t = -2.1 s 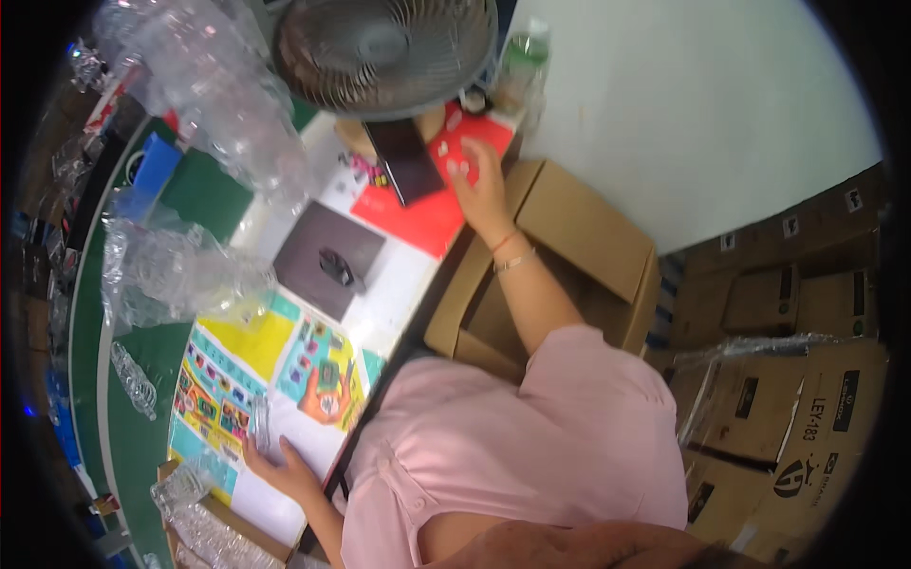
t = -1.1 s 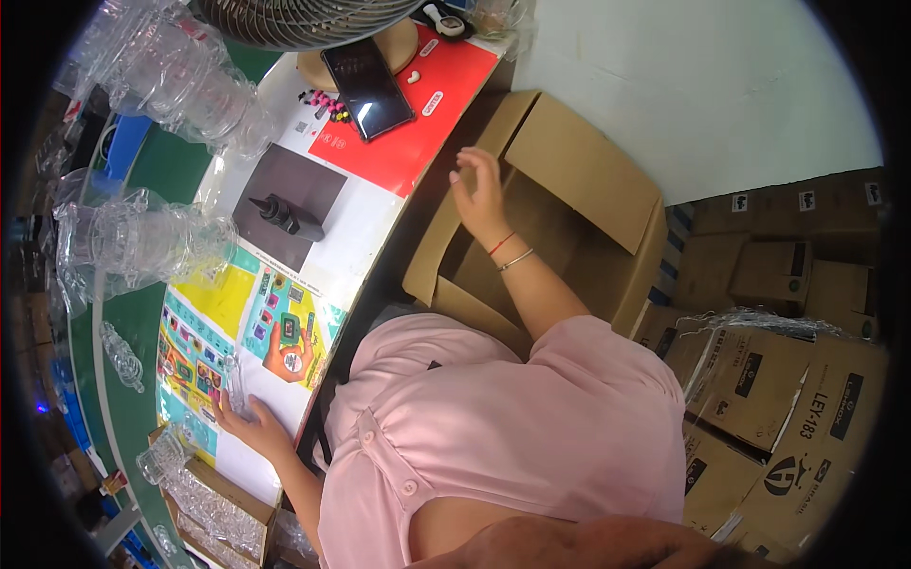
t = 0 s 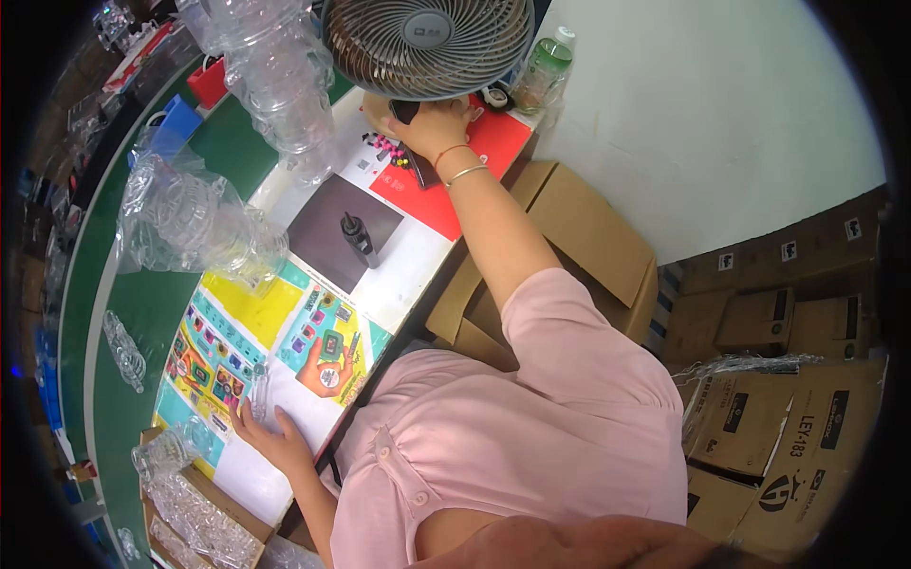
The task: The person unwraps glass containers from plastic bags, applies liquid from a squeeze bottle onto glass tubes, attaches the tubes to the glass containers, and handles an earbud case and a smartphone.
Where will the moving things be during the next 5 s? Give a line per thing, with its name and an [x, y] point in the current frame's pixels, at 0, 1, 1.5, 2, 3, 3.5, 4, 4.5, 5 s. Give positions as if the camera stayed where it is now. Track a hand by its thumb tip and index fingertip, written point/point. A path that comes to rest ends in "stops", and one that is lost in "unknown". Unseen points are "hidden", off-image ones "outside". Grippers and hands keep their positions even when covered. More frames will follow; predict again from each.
white earbud case: [497, 97] [497, 97] [497, 97] hidden hidden [421, 348] [410, 242] hidden hidden
left hand: [274, 412]/[245, 402] [282, 411]/[251, 400] [284, 411]/[252, 401] [282, 414]/[252, 402] [266, 422]/[237, 414] [400, 338]/[403, 315] [440, 229]/[414, 203] [446, 191]/[382, 137] [445, 192]/[391, 132]
right hand: [391, 124]/[431, 84] [403, 120]/[435, 90] [404, 120]/[441, 84] [401, 120]/[441, 87] [483, 96]/[480, 90] [437, 357]/[414, 324] [464, 124]/[462, 117] [445, 123]/[443, 109] [447, 123]/[448, 106]

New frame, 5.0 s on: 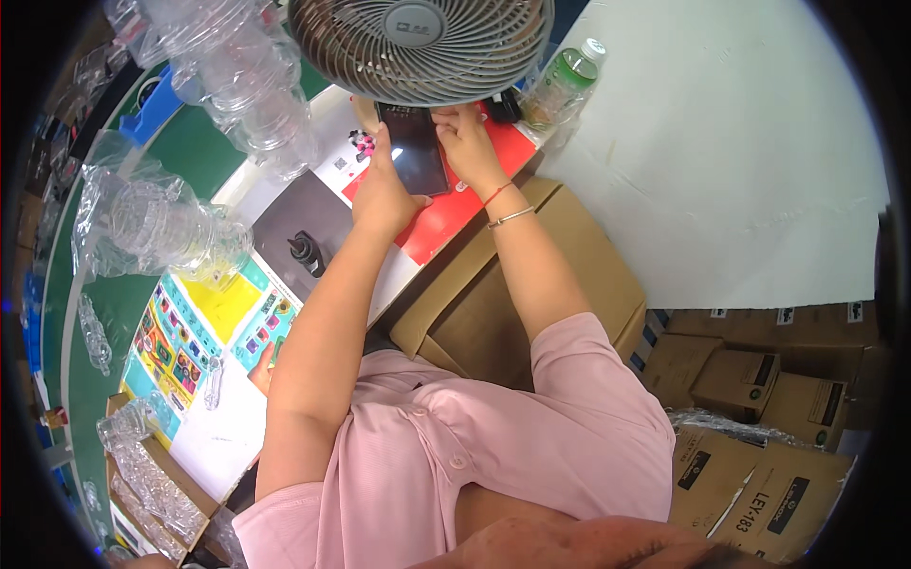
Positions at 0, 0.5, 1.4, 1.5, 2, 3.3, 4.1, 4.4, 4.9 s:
white earbud case: hidden hidden [393, 291] [381, 308] [349, 329] [342, 323] [340, 339] [338, 351] [339, 351]
white earbud: [452, 149] [452, 149] [452, 149] [452, 149] [452, 149] [442, 195] [355, 349] [353, 360] hidden
left hand: [425, 204]/[375, 131] [424, 204]/[377, 129] [358, 265]/[403, 257] [360, 303]/[386, 281] [371, 352]/[339, 304] [366, 353]/[326, 284] [377, 359]/[322, 312] [378, 372]/[317, 324] [373, 369]/[325, 333]
right hand: [440, 128]/[445, 108] [440, 137]/[444, 103] [402, 318]/[393, 274] [398, 331]/[381, 290] [382, 339]/[362, 312] [442, 209]/[447, 199] [389, 352]/[386, 303] [382, 374]/[364, 304] [378, 385]/[343, 316]

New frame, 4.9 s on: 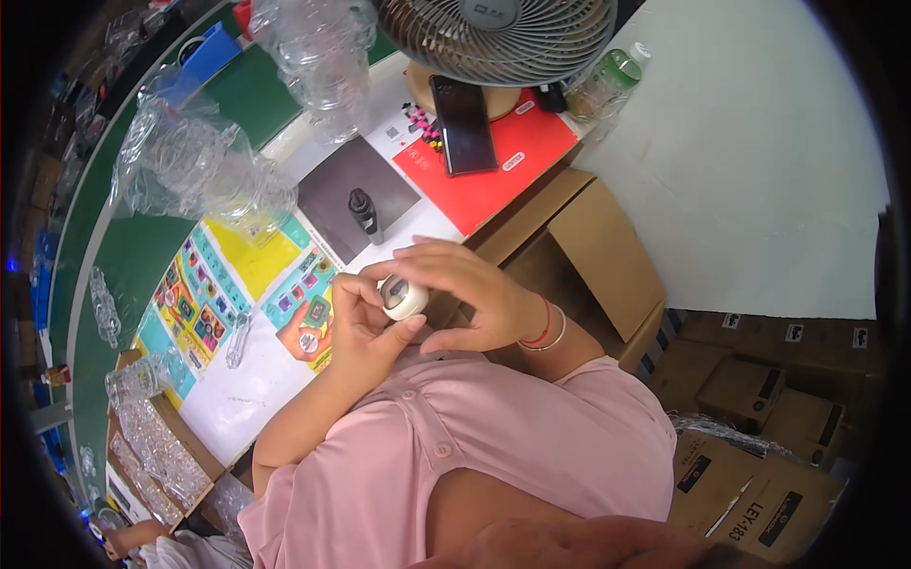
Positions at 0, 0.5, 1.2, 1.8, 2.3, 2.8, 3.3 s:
white earbud case: [403, 297] [531, 135] [543, 113] [553, 96] hidden hidden hidden
black smartphone: [463, 125] [463, 125] [463, 125] [464, 120] [469, 97] [466, 94] [447, 126]
left hand: [423, 325]/[378, 285] [410, 350]/[406, 303] [348, 376]/[344, 351] [346, 374]/[344, 350] [322, 398]/[312, 374] [278, 403]/[256, 389] [251, 356]/[232, 344]
right hand: [427, 341]/[408, 265] [529, 144]/[538, 129] [544, 99]/[553, 92] [453, 149]/[504, 115] [458, 125]/[501, 91] [460, 120]/[499, 82] [431, 200]/[434, 170]

